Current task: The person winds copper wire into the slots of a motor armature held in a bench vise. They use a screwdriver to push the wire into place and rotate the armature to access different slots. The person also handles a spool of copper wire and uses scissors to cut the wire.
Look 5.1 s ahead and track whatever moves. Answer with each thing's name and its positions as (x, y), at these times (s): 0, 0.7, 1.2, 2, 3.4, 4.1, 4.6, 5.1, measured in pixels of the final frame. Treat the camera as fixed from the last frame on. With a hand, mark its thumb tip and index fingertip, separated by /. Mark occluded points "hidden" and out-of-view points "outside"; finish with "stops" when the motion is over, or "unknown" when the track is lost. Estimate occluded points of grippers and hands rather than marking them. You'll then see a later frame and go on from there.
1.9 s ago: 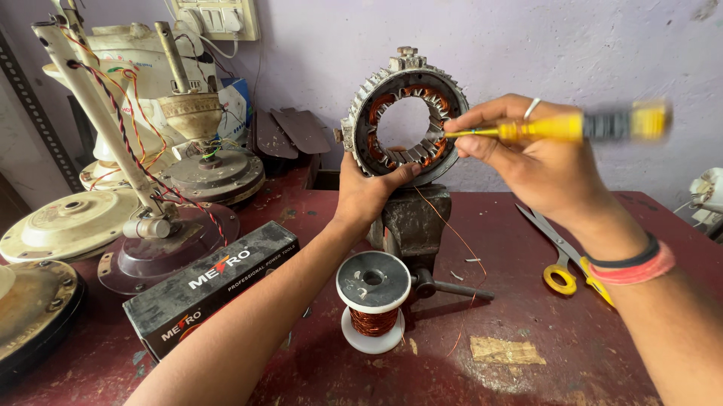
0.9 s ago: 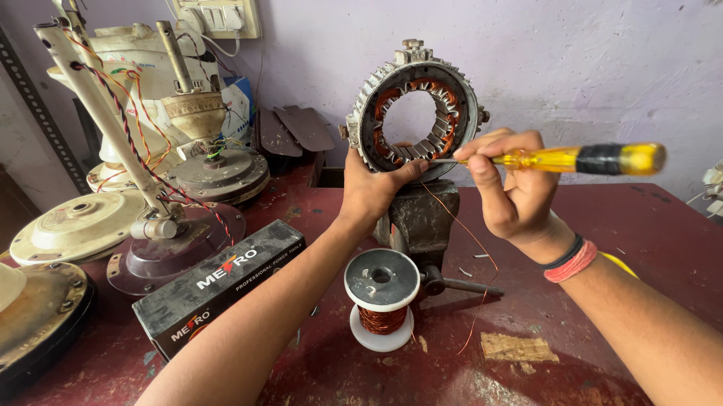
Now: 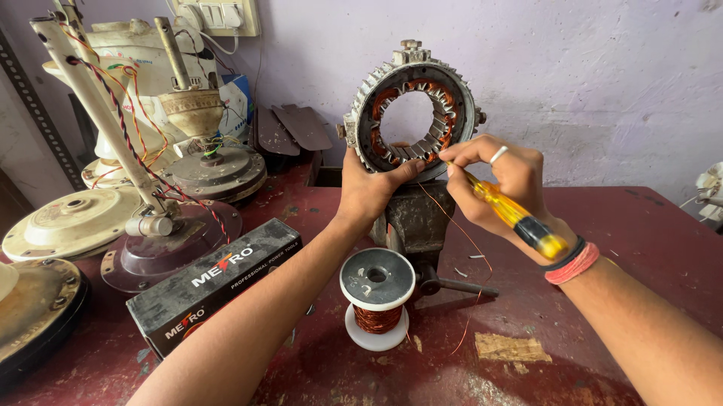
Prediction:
yellow-handled screwdriver: (505, 209) (484, 187) (498, 180) (530, 141) (455, 193) (518, 67) (487, 110) (524, 211)
right hand: (456, 162)/(459, 164) (445, 168)/(440, 157) (453, 177)/(444, 158) (446, 142)/(450, 146) (413, 169)/(421, 172) (450, 125)/(447, 122) (444, 141)/(444, 141) (460, 180)/(464, 175)

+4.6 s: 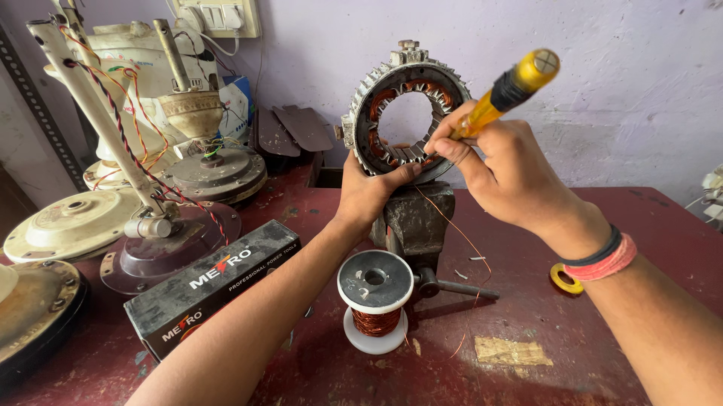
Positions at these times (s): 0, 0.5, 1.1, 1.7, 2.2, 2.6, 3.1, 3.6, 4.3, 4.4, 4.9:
yellow-handled screwdriver: (483, 113) (521, 215) (531, 129) (447, 93) (355, 81) (549, 152) (440, 79) (350, 100) (504, 75) (492, 82) (496, 81)
right hand: (440, 144)/(441, 144) (457, 183)/(461, 178) (463, 147)/(461, 143) (417, 136)/(420, 139) (384, 132)/(395, 139) (462, 162)/(460, 155) (418, 129)/(420, 138) (381, 143)/(393, 142) (446, 124)/(440, 129) stops

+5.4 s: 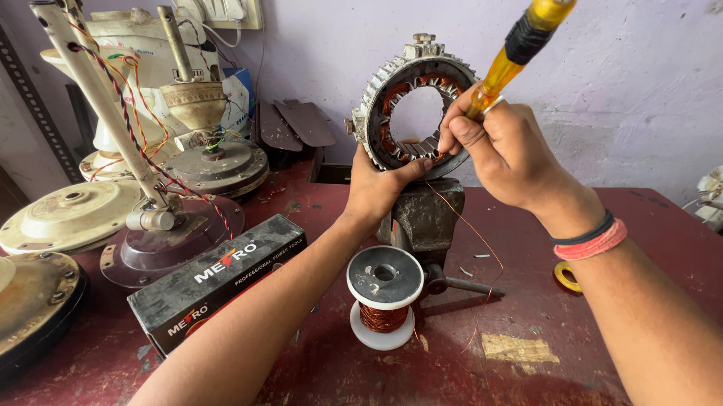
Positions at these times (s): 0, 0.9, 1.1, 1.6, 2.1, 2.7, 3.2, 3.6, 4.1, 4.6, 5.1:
yellow-handled screwdriver: (499, 74) (500, 66) (513, 77) (621, 85) (511, 136) (512, 138) (527, 112) (535, 117) (531, 125) (536, 128) (504, 121)
right hand: (453, 119)/(450, 130) (446, 119)/(449, 114) (450, 120)/(450, 122) (535, 84)/(537, 88) (439, 151)/(429, 131) (439, 158)/(431, 135) (454, 130)/(442, 105) (457, 123)/(453, 97) (453, 126)/(465, 96) (460, 132)/(457, 102) (442, 130)/(457, 89)

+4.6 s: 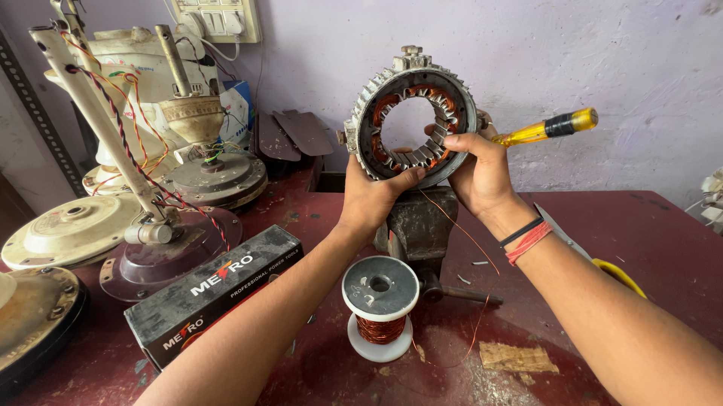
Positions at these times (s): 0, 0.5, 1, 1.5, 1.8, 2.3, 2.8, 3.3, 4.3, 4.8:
yellow-handled screwdriver: (529, 134) (497, 128) (511, 125) (522, 130) (518, 137) (517, 135) (498, 154) (504, 129) (484, 166) (570, 130)
round motor stator with copper windings: (411, 121) (410, 120) (410, 121) (411, 120) (411, 121) (411, 120) (416, 119) (414, 94) (407, 134) (403, 139)
left hand: (420, 171)/(395, 148) (420, 172)/(394, 146) (420, 171)/(395, 149) (421, 171)/(392, 145) (422, 171)/(395, 146) (422, 170)/(398, 148) (422, 170)/(394, 144) (420, 154)/(402, 126) (419, 163)/(404, 137) (416, 169)/(402, 148)
right hand: (453, 140)/(450, 109) (435, 138)/(450, 97) (439, 134)/(455, 91) (459, 129)/(464, 101) (457, 129)/(465, 102) (449, 138)/(465, 102) (440, 164)/(428, 143) (433, 147)/(430, 117) (425, 169)/(424, 153) (510, 144)/(503, 143)

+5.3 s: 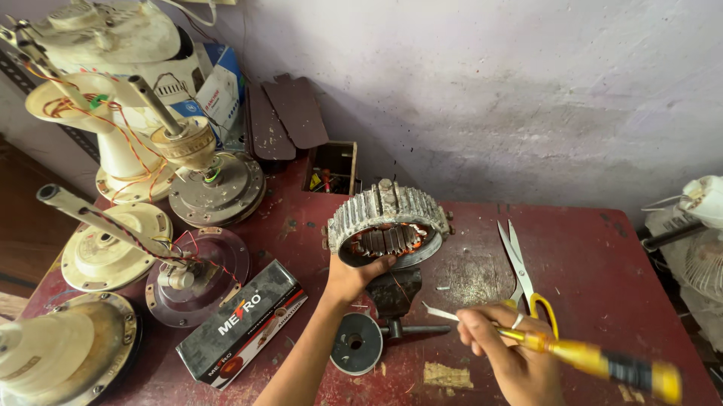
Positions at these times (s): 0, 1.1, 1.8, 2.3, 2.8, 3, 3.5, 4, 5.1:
yellow-handled screwdriver: (574, 355) (452, 359) (463, 370) (458, 369) (461, 380) (460, 381) (458, 350) (453, 356) (355, 268)
thin white insulation strip: (442, 314) (407, 280) (420, 267) (419, 268) (420, 272) (413, 274) (410, 265) (410, 268) hidden
left hand: (395, 260)/(384, 232) (398, 269)/(386, 239) (399, 269)/(388, 242) (400, 271)/(387, 237) (400, 269)/(388, 239) (399, 269)/(389, 238) (399, 270)/(387, 242) (400, 270)/(388, 245) (390, 279)/(389, 261)
right hand: (474, 319)/(463, 319) (410, 306)/(410, 291) (422, 299)/(423, 287) (421, 297)/(422, 289) (425, 304)/(424, 297) (420, 306)/(418, 297) (418, 299)/(417, 289) (418, 309)/(416, 297) (397, 268)/(392, 267)

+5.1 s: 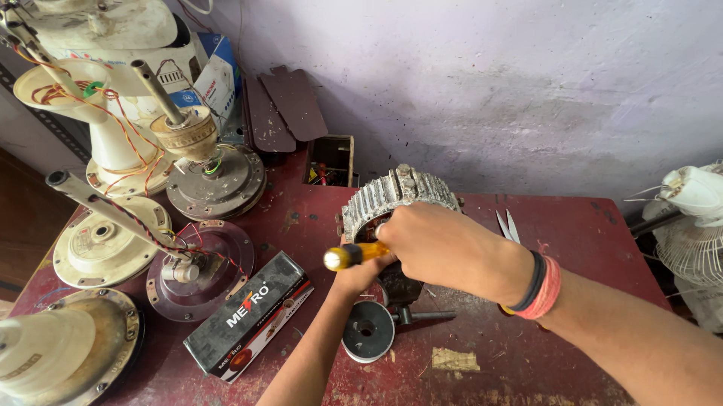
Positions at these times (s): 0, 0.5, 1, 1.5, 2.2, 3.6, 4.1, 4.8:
yellow-handled screwdriver: (368, 251) (388, 314) (414, 353) (487, 357) (477, 343) (457, 328) (450, 336) (506, 309)
thin white insulation strip: hidden hidden (455, 252) (434, 250) (430, 248) (429, 238) (427, 244) hidden
left hand: (398, 257)/(397, 240) (406, 250)/(394, 223) (409, 249)/(397, 220) (410, 248)/(396, 222) (409, 249)/(396, 222) (411, 248)/(398, 223) (411, 249)/(398, 218) (413, 256)/(399, 220)
right hand: (410, 252)/(405, 250) (432, 302)/(405, 283) (436, 294)/(435, 277) (446, 284)/(437, 270) (440, 274)/(430, 263) (429, 264)/(426, 251) (428, 269)/(425, 257) (495, 326)/(496, 321)

